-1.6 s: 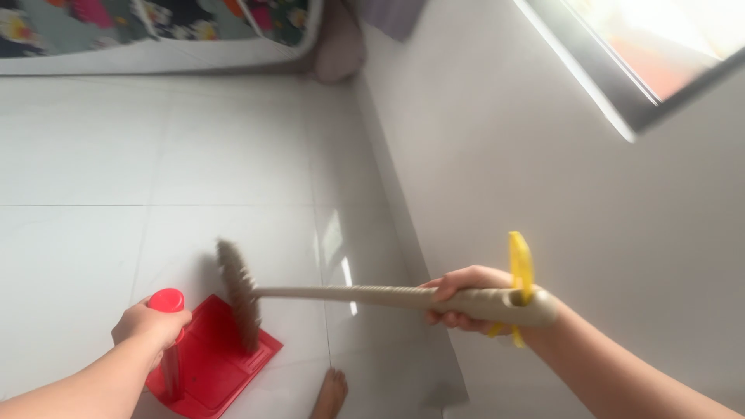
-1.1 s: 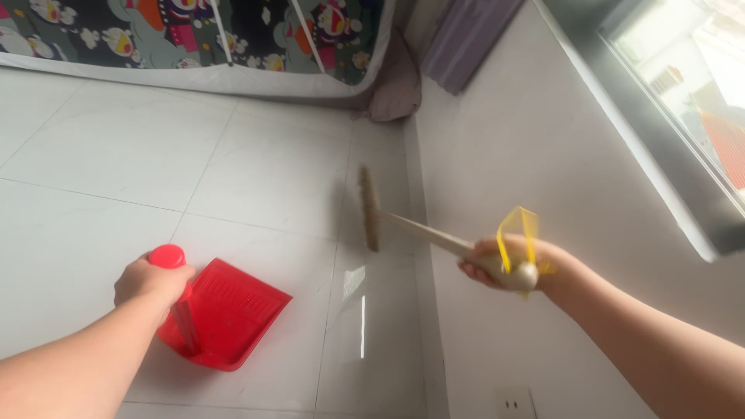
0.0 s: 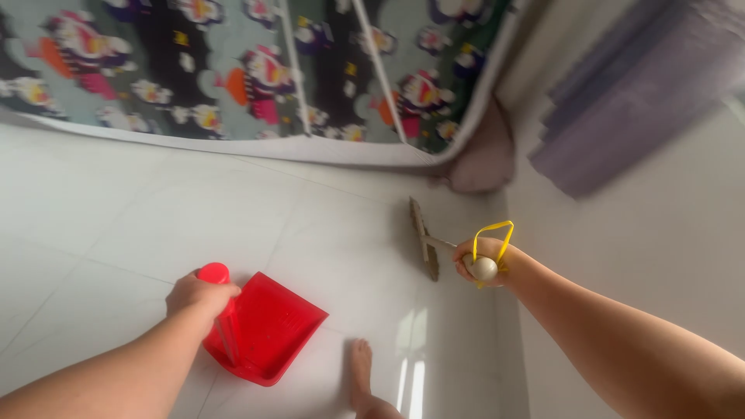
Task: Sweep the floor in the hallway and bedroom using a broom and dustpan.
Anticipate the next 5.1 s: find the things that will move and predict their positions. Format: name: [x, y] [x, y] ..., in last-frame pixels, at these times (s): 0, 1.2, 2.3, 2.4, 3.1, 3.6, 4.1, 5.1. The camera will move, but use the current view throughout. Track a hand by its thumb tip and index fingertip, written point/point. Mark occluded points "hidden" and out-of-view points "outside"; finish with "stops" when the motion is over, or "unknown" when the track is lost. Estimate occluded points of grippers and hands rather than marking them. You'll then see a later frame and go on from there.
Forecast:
red long-handled dustpan: [263, 328] [254, 279] [143, 290] [122, 290] [64, 315] [69, 296] [6, 325] outside
beige broom with yellow loop: [446, 243] [363, 140] [240, 161] [231, 151] [200, 153] [118, 154] [54, 82] outside
left hand: [235, 291]/[212, 280] [204, 267]/[179, 284] [85, 270]/[59, 277] [58, 277]/[27, 286] outside outside outside outside
right hand: [456, 255]/[465, 255] [408, 151]/[389, 144] [308, 143]/[290, 151] [295, 138]/[283, 141] [229, 157]/[228, 154] [184, 114]/[164, 134] [105, 59]/[100, 71] outside

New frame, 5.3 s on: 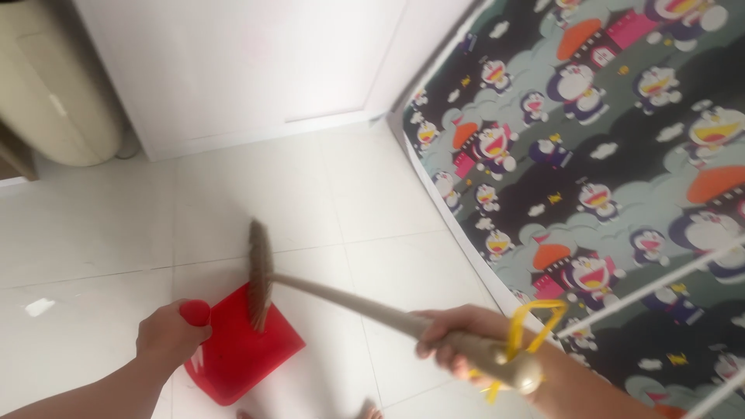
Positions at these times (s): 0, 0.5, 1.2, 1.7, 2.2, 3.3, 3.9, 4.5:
red long-handled dustpan: [242, 347] [174, 303] [177, 201] [217, 175] [213, 163] [93, 146] [63, 160] [43, 199]
beige broom with yellow loop: [372, 311] [398, 202] [403, 104] [400, 106] [415, 105] [192, 95] [238, 100] [127, 123]
left hand: [206, 329]/[199, 310] [125, 299]/[107, 282] [127, 186]/[102, 184] [172, 156]/[150, 156] [166, 149]/[147, 146] [55, 116]/[41, 108] [5, 134]/outside outside
right hand: [433, 333]/[406, 323] [440, 218]/[427, 215] [419, 101]/[423, 104] [436, 110]/[439, 115] [429, 104]/[430, 107] [233, 99]/[245, 113] [250, 117]/[258, 121] [163, 143]/[178, 139]

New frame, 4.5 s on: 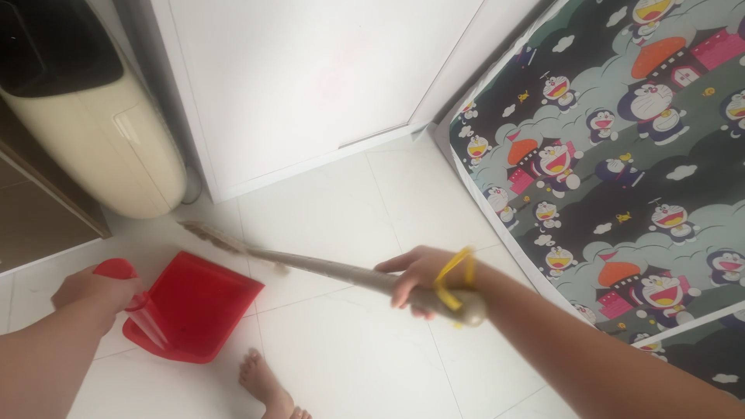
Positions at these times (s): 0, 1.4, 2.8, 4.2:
red long-handled dustpan: [192, 306] outside outside outside
beige broom with yellow loop: [338, 271] outside outside hidden
left hand: [142, 286]/[112, 281] outside outside outside
right hand: [400, 305]/[377, 273] outside outside unknown

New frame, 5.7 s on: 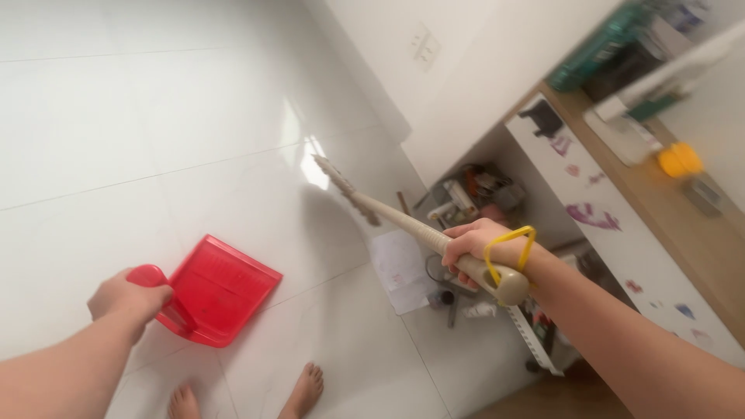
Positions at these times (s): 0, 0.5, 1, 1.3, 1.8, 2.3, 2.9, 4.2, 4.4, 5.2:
red long-handled dustpan: [218, 291] [172, 368] outside outside outside outside outside outside outside outside
beige broom with yellow loop: [414, 228] [321, 344] outside outside outside outside outside hidden hidden hidden
left hand: [168, 292]/[150, 283] [111, 387]/[86, 382] outside outside outside outside outside outside outside unknown
right hand: [449, 258]/[436, 238] [391, 384]/[373, 334] outside/[336, 386] outside/[230, 412] outside outside outside unknown

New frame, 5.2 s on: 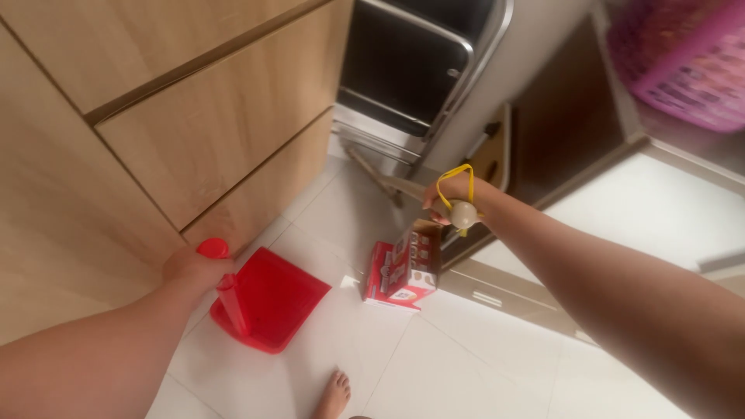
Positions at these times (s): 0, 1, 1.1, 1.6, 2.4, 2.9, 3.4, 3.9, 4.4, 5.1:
red long-handled dustpan: [268, 300] [255, 286] [247, 287] [199, 310] [165, 414] outside outside outside outside outside
beige broom with yellow loop: [410, 189] [367, 253] [353, 263] [234, 403] outside outside outside hidden outside outside
left hand: [230, 268]/[215, 265] [218, 272]/[209, 267] [212, 275]/[205, 267] [168, 267]/[161, 259] [145, 366]/[165, 336] outside/[91, 391] outside/[61, 406] outside outside outside
right hand: [426, 203]/[426, 202] [404, 292]/[392, 269] [394, 304]/[380, 279] outside outside outside unknown

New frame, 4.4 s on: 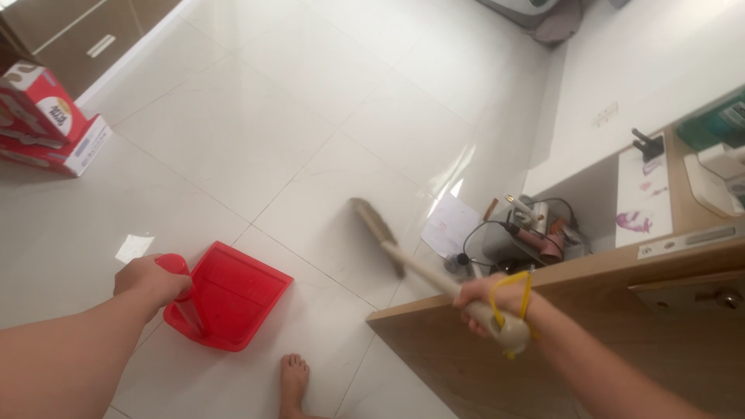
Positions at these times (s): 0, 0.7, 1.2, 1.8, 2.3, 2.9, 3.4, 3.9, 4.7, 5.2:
red long-handled dustpan: [227, 296] [218, 354] [208, 390] [130, 384] [92, 318] [153, 272] [156, 279] [139, 354] outside outside
beige broom with yellow loop: [428, 275] [373, 378] outside [387, 356] [348, 153] [283, 103] [288, 180] [320, 391] outside outside
left hand: [184, 290]/[174, 275] [169, 337]/[172, 317] [168, 380]/[172, 351] [70, 374]/[62, 355] [27, 316]/[7, 311] [90, 291]/[68, 293] [94, 304]/[47, 306] [82, 363]/[61, 357] outside outside
right hand: [458, 299]/[458, 302] outside/[401, 412] outside [422, 402]/[420, 379] [377, 160]/[383, 168] [305, 104]/[315, 107] [326, 195]/[321, 184] outside/[384, 388] outside outside

